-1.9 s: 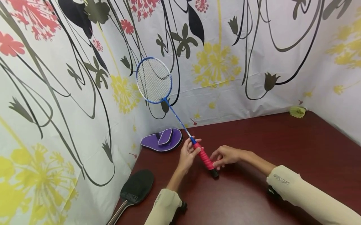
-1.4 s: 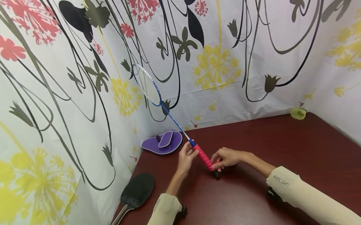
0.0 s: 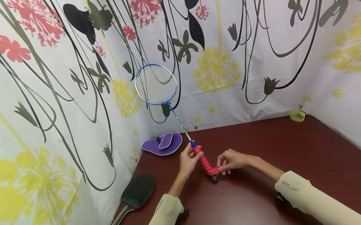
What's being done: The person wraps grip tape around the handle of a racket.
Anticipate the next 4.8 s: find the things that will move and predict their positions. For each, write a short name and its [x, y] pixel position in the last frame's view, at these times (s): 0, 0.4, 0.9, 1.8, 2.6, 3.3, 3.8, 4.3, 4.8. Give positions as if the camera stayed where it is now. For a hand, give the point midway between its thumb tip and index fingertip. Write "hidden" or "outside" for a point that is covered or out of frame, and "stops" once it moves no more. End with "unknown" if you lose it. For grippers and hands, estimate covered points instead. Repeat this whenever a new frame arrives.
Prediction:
blue and white badminton racket: [175, 115] [176, 113] [175, 114] [173, 116] [176, 113] [182, 112] [177, 114] [179, 113] [176, 115]
right hand: [222, 170] [222, 170] [220, 170] [217, 170] [215, 172] [218, 172] [217, 173] stops

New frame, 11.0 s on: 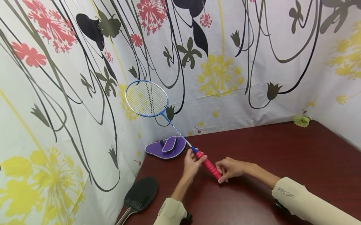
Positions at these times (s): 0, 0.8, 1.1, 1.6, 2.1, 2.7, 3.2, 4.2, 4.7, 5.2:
blue and white badminton racket: [171, 124] [175, 121] [172, 124] [172, 125] [171, 123] [170, 124] [173, 125] [186, 138] [212, 130] [223, 136]
red grip tape: [210, 166] [211, 167] [210, 168] [210, 168] [209, 169] [209, 169] [215, 168] [237, 154] [268, 142] [282, 142]
left hand: [206, 153] [206, 151] [203, 153] [204, 153] [204, 153] [204, 154] [210, 155] [210, 153] [172, 150] [165, 140]
right hand: [223, 178] [225, 178] [224, 179] [224, 179] [222, 183] [222, 183] [229, 181] [242, 157] [273, 146] [288, 146]

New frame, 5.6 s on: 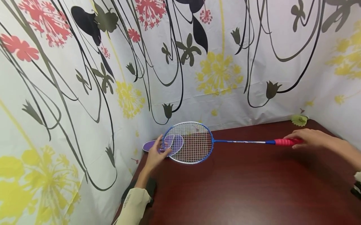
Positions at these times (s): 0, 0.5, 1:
blue and white badminton racket: [227, 141] [233, 151] [235, 157]
red grip tape: [287, 142] [290, 147] [290, 151]
left hand: [170, 142] [179, 157] [182, 164]
right hand: [291, 145] [295, 147] [296, 151]

